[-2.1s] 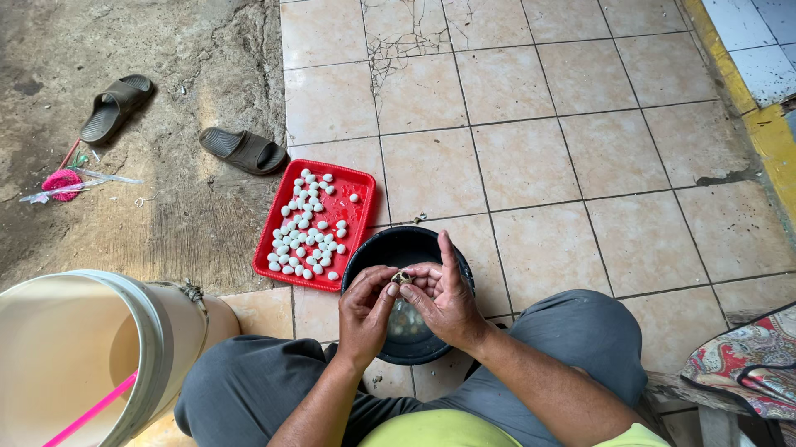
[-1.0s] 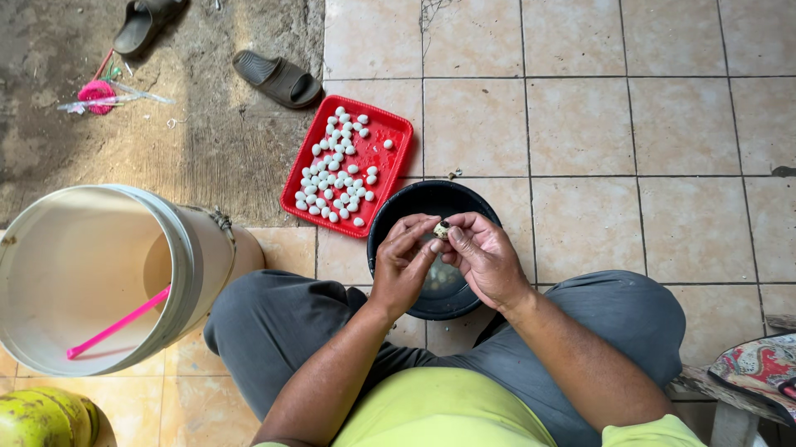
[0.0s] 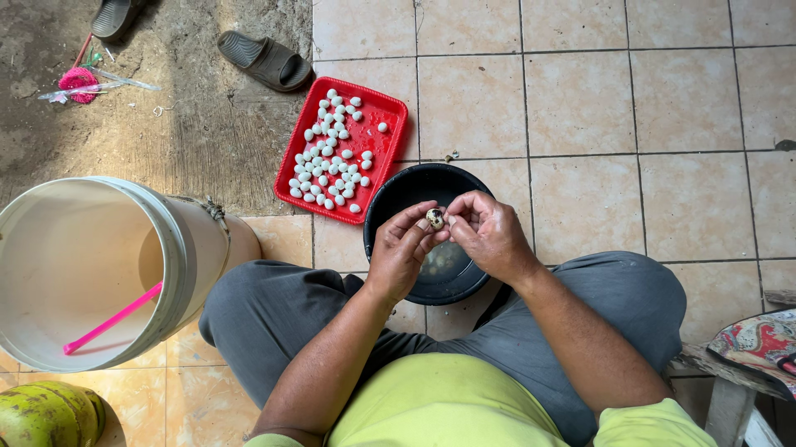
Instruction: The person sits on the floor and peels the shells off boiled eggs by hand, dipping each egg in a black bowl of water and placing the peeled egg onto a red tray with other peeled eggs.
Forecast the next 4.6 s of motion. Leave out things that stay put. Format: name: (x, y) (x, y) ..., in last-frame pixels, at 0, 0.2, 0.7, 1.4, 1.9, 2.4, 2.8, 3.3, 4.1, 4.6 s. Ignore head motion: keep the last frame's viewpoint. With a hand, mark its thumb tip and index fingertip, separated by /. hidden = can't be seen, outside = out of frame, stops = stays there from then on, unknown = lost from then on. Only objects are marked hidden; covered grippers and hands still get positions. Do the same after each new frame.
left hand: (424, 219)/(435, 205) (429, 219)/(434, 203) (443, 230)/(443, 213) (435, 231)/(436, 213) (425, 223)/(432, 205) (425, 221)/(432, 203) (439, 229)/(442, 211) stops
right hand: (450, 218)/(447, 213) (462, 217)/(452, 208) (452, 219)/(451, 210) (450, 222)/(448, 211) (450, 219)/(450, 209) (458, 216)/(455, 204) (450, 223)/(449, 212) (467, 215)/(459, 211) (453, 223)/(453, 216) (452, 225)/(447, 212)

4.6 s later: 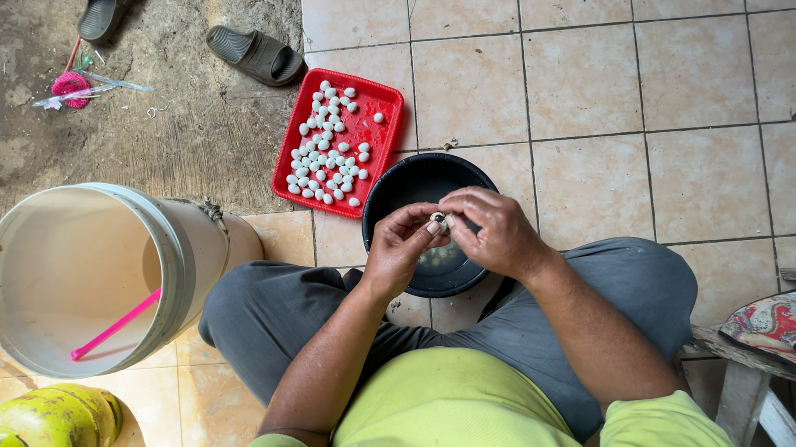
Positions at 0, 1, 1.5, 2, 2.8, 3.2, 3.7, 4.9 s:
right hand: (450, 218)/(444, 205) (475, 193)/(461, 190) (452, 217)/(453, 211) (465, 207)/(460, 203) (453, 216)/(449, 206) (452, 219)/(449, 207) (456, 214)/(453, 206) (449, 216)/(443, 208)

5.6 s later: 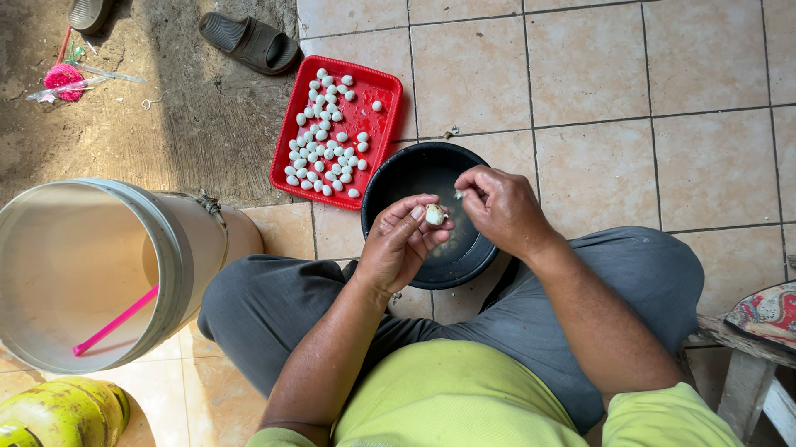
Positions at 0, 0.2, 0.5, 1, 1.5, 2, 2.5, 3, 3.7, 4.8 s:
small boiled quail egg: (435, 215) (436, 214) (439, 207) (442, 214) (443, 219) (447, 221) (445, 215) (444, 211) (453, 211) (458, 209)
left hand: (419, 210)/(433, 201) (422, 208)/(432, 198) (429, 212)/(439, 194) (441, 220)/(442, 203) (432, 218)/(445, 204) (437, 220)/(442, 211) (433, 219)/(439, 198) (434, 216)/(441, 199) (445, 212)/(452, 198) (455, 210)/(461, 191)
right hand: (468, 191)/(464, 186) (473, 197)/(464, 198) (451, 208)/(449, 200) (454, 210)/(453, 204) (471, 192)/(461, 184) (459, 219)/(452, 208) (473, 195)/(459, 190) (455, 206)/(452, 198) (468, 210)/(460, 196) (467, 203)/(465, 195)

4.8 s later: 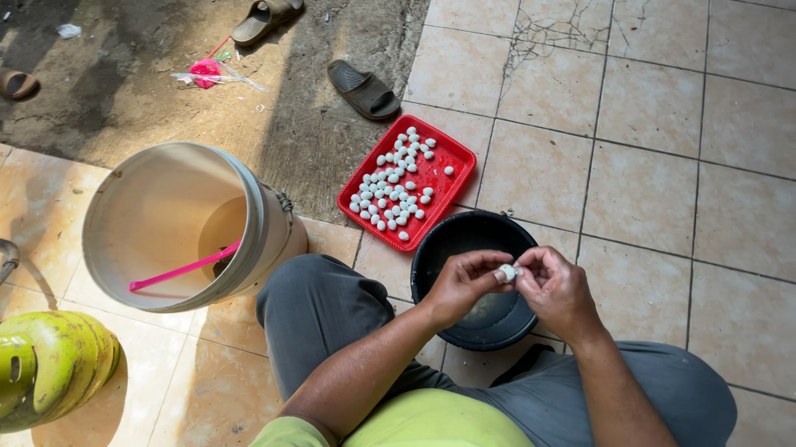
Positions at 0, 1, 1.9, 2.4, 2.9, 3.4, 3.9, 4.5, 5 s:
small boiled quail egg: (506, 273) (488, 266) (488, 263) (490, 266) (492, 268) (494, 266) (493, 254) (512, 270) (507, 269)
left hand: (503, 273)/(512, 258) (485, 270)/(480, 259) (485, 266)/(493, 251) (490, 277)/(498, 257) (493, 279)/(499, 258) (489, 271)/(500, 252) (485, 259)/(492, 245) (508, 270)/(509, 261) (499, 267)/(509, 258)
right hand: (516, 270)/(517, 263) (501, 274)/(501, 264) (510, 268)/(509, 261) (503, 270)/(502, 260) (504, 269)/(505, 260) (511, 267)/(509, 258) (505, 272)/(508, 262) (529, 275)/(529, 267) (532, 268)/(528, 254)

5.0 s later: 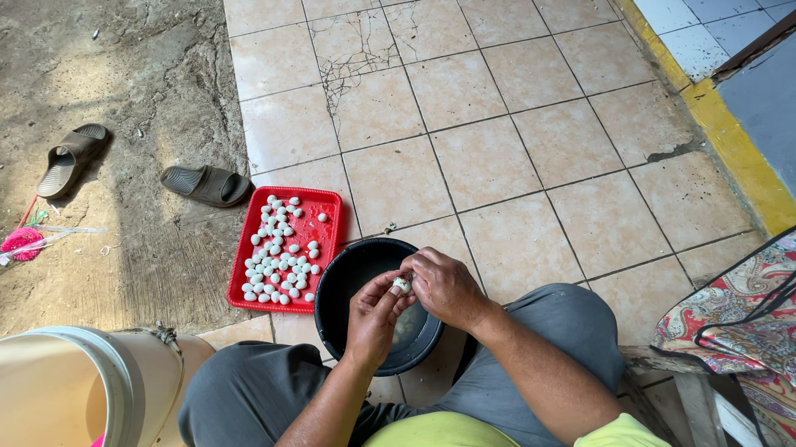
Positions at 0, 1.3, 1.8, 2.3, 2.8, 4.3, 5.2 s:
small boiled quail egg: (400, 287) (377, 292) (379, 289) (377, 285) (382, 283) (303, 237) (299, 233)
left hand: (395, 287)/(400, 274) (370, 301)/(370, 290) (370, 298)/(372, 286) (364, 294)/(365, 276) (363, 285)/(372, 274) (297, 202)/(282, 198) (395, 312)/(391, 293)
right hand: (418, 275)/(407, 266) (375, 296)/(365, 291) (379, 289)/(375, 285) (378, 298)/(377, 288) (392, 278)/(385, 272) (387, 293)/(384, 292) (377, 332)/(368, 321)

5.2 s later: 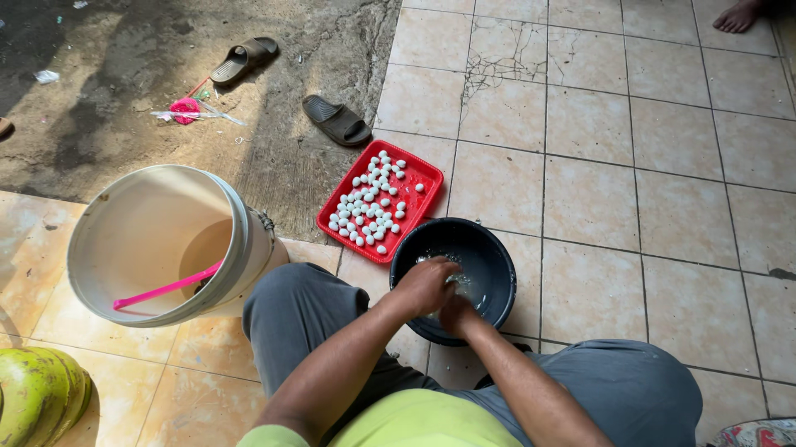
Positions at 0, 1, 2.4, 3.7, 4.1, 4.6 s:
small boiled quail egg: hidden hidden (442, 231) (465, 259) (470, 263) (468, 257)
left hand: (458, 285)/(460, 268) (449, 248)/(447, 241) (445, 235)/(446, 223) (467, 267)/(467, 254) (474, 269)/(474, 258) (460, 257)/(472, 245)
right hand: (432, 297)/(426, 286) (452, 259)/(452, 256) (467, 283)/(466, 288) (478, 260)/(478, 248) (482, 265)/(484, 257) (490, 257)/(483, 250)

